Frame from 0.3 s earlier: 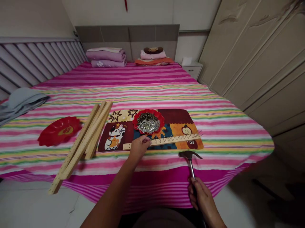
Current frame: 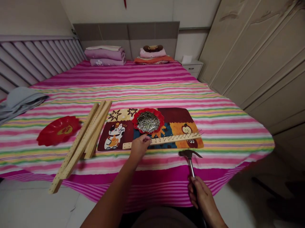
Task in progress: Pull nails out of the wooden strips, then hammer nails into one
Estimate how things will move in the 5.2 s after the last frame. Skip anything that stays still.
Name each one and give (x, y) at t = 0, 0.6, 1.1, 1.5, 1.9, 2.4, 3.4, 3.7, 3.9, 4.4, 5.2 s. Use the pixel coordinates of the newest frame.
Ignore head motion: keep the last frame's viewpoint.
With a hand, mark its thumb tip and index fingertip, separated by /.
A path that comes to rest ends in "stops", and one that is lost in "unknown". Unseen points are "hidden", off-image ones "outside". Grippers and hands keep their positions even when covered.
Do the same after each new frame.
claw hammer: (192, 170) (178, 159) (184, 166) (191, 172) (191, 171) (190, 170) (190, 171) (190, 171) (190, 170) (190, 170) (164, 151)
small metal nail: hidden hidden hidden hidden hidden (140, 126) (142, 135) (143, 138) (146, 138) (147, 140) (148, 142)
left hand: (150, 141)/(151, 141) (150, 142)/(152, 144) (149, 144)/(152, 143) (140, 129)/(142, 129) (140, 127)/(141, 128) (140, 128)/(141, 127) (132, 139)/(134, 140) (144, 138)/(143, 138) (145, 139)/(145, 139) (146, 139)/(147, 140) (146, 141)/(148, 143)
right hand: (191, 175)/(189, 180) (178, 170)/(177, 177) (184, 180)/(184, 182) (191, 179)/(189, 185) (190, 177)/(189, 183) (190, 177)/(188, 182) (190, 176)/(188, 182) (189, 176)/(188, 182) (189, 176)/(188, 182) (189, 176)/(188, 182) (166, 163)/(166, 171)

